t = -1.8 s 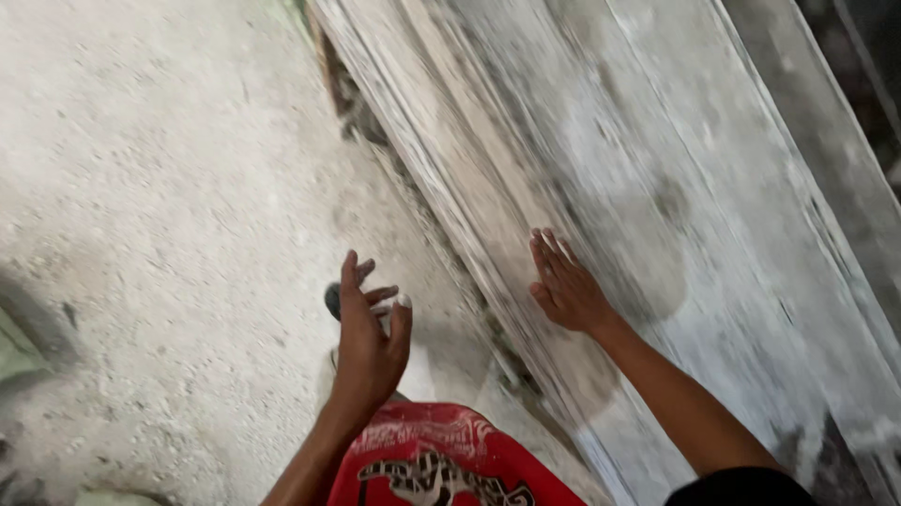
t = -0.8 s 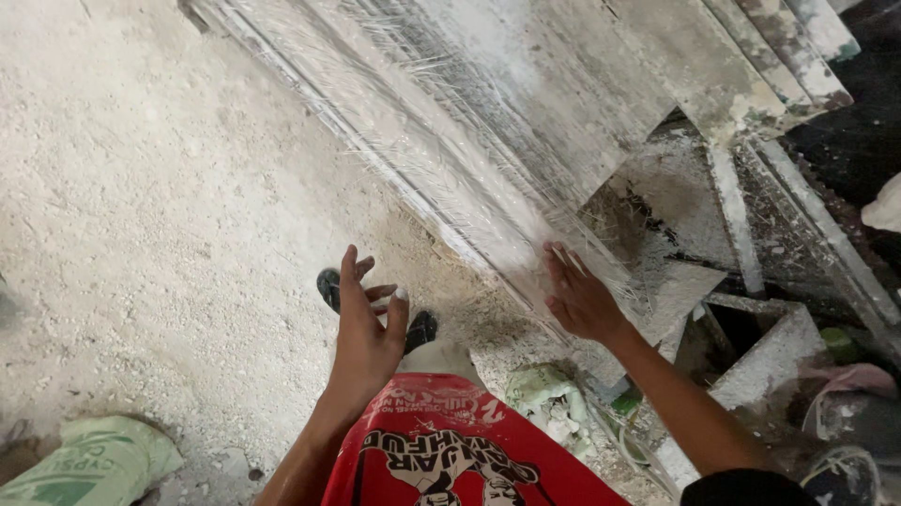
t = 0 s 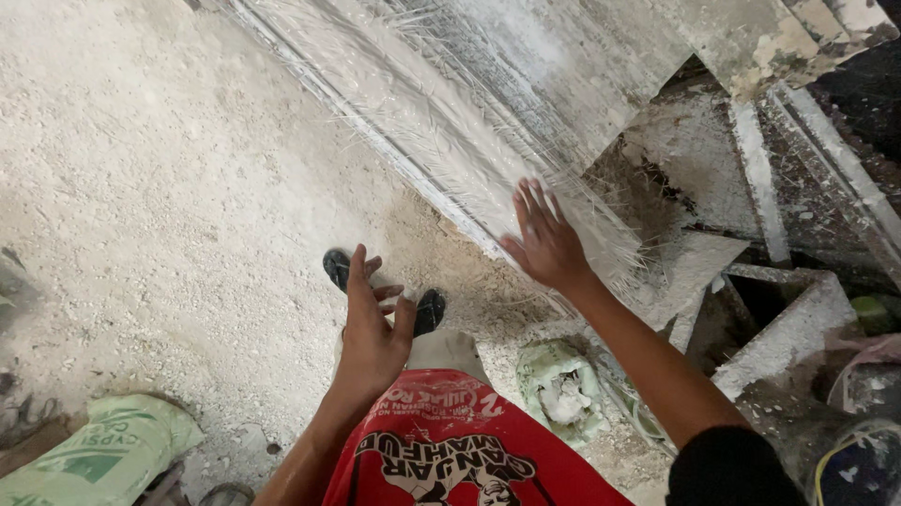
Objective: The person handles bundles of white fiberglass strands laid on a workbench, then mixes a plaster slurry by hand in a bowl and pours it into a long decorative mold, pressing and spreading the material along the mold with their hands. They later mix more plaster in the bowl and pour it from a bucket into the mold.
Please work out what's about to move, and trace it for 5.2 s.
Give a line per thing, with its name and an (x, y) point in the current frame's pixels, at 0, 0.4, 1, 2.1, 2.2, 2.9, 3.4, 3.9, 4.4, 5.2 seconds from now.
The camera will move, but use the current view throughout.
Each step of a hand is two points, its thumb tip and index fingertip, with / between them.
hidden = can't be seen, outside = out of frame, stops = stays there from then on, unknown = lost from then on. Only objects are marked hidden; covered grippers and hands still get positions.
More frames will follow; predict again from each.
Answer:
white fiberglass strands: (450, 134) (452, 136) (425, 99) outside outside outside outside outside outside outside
left hand: (405, 300)/(357, 249) (408, 294)/(361, 253) (399, 276)/(349, 245) (160, 66)/(105, 46) (139, 38)/(86, 20) outside outside outside outside outside
right hand: (502, 238)/(519, 191) (543, 269)/(554, 223) (436, 159)/(447, 100) outside outside outside outside outside outside outside

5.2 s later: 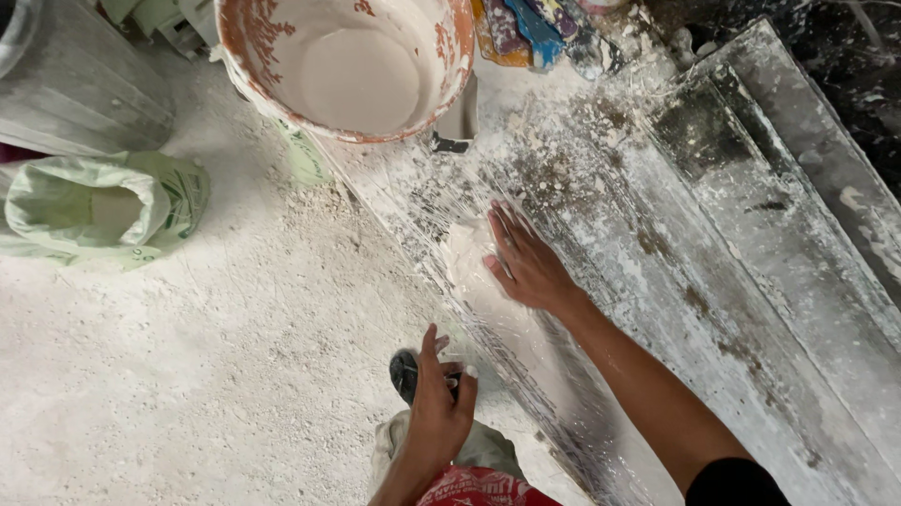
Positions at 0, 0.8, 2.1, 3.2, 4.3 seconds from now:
white fiberglass strands: (549, 351) (558, 356) (638, 450) outside outside
left hand: (470, 371)/(432, 327) (464, 385)/(427, 338) outside outside outside
right hand: (488, 257)/(497, 211) (488, 256)/(495, 208) (679, 494)/(680, 448) outside outside

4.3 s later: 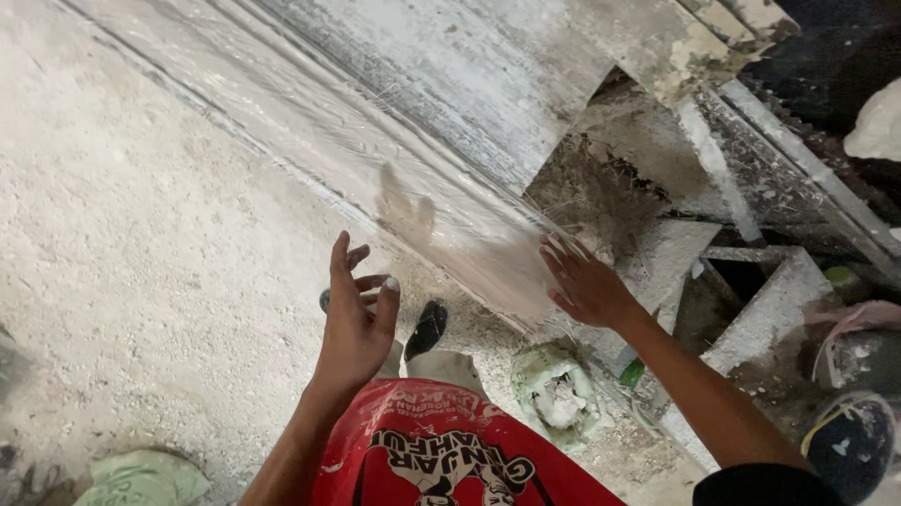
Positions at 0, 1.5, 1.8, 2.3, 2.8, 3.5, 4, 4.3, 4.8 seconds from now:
left hand: (390, 283)/(341, 236) (467, 325)/(458, 280) (435, 288)/(423, 245) (331, 176)/(316, 154) (207, 75)/(189, 50) outside outside outside outside
right hand: (548, 289)/(544, 247) (482, 302)/(482, 262) (429, 252)/(428, 209) (327, 153)/(321, 101) (167, 35)/outside outside outside outside outside

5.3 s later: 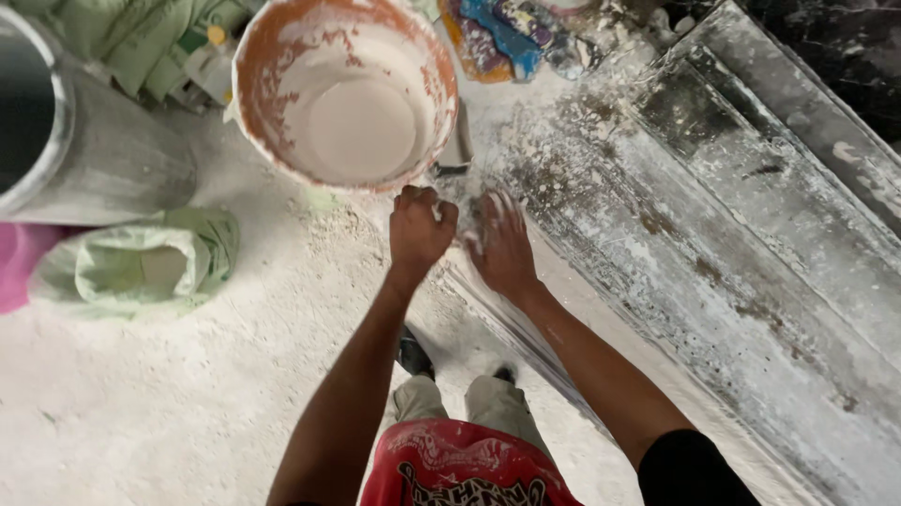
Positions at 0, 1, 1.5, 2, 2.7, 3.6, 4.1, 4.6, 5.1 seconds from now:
left hand: (445, 201)/(438, 204) (450, 235)/(448, 229) (476, 241)/(506, 255) (619, 358)/(645, 361) outside outside outside outside outside
right hand: (460, 231)/(480, 188) (466, 264)/(489, 232) (527, 332)/(563, 320) (596, 397)/(637, 403) outside outside outside outside outside

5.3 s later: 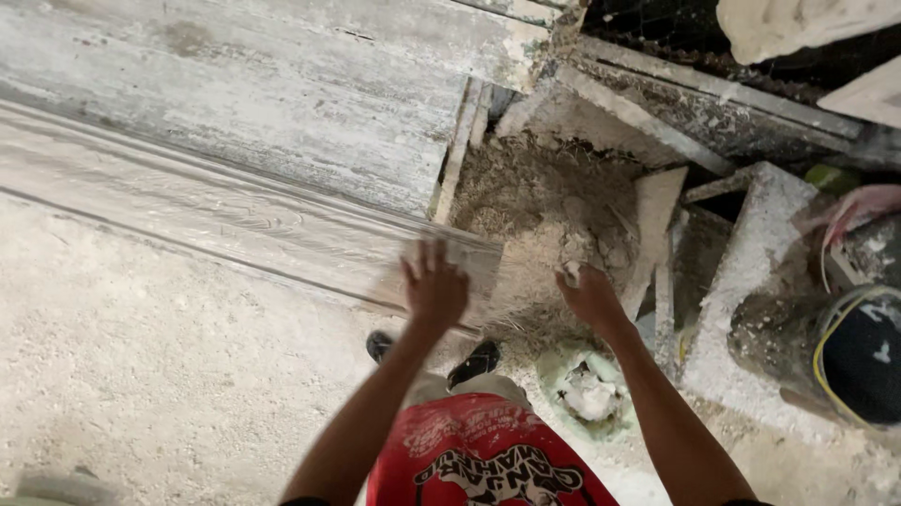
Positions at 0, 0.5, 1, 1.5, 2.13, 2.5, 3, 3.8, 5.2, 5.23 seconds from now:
left hand: (471, 269)/(460, 239) (484, 274)/(472, 290) (456, 277)/(449, 289) (502, 314)/(520, 267) (473, 283)/(472, 283) (489, 314)/(481, 307) (498, 312)/(486, 286) (497, 348)/(495, 346) (506, 341)/(502, 334) (508, 345)/(504, 340)
right hand: (550, 270)/(567, 276) (506, 264)/(506, 260) (501, 255)/(521, 233) (519, 274)/(509, 282) (480, 291)/(481, 276) (488, 286)/(490, 271) (507, 269)/(491, 243) (513, 305)/(503, 274) (513, 314)/(515, 300) (513, 315)/(513, 300)

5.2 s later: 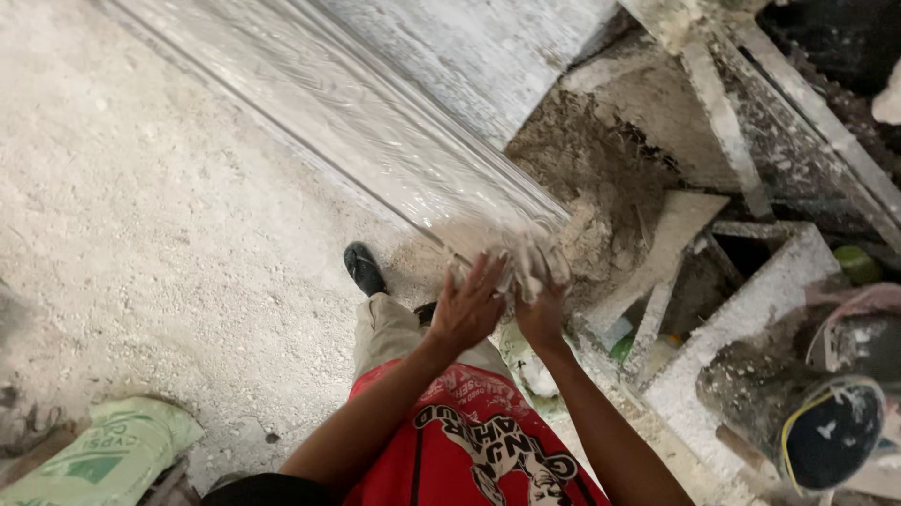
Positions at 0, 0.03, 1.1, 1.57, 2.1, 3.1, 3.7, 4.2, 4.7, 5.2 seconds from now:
left hand: (501, 307)/(499, 298) (500, 311)/(498, 305) (367, 190)/(364, 179) (250, 74)/(242, 56) outside outside outside outside outside outside
right hand: (512, 282)/(518, 269) (512, 282)/(517, 268) (383, 149)/(377, 102) (261, 24)/outside outside outside outside outside outside outside

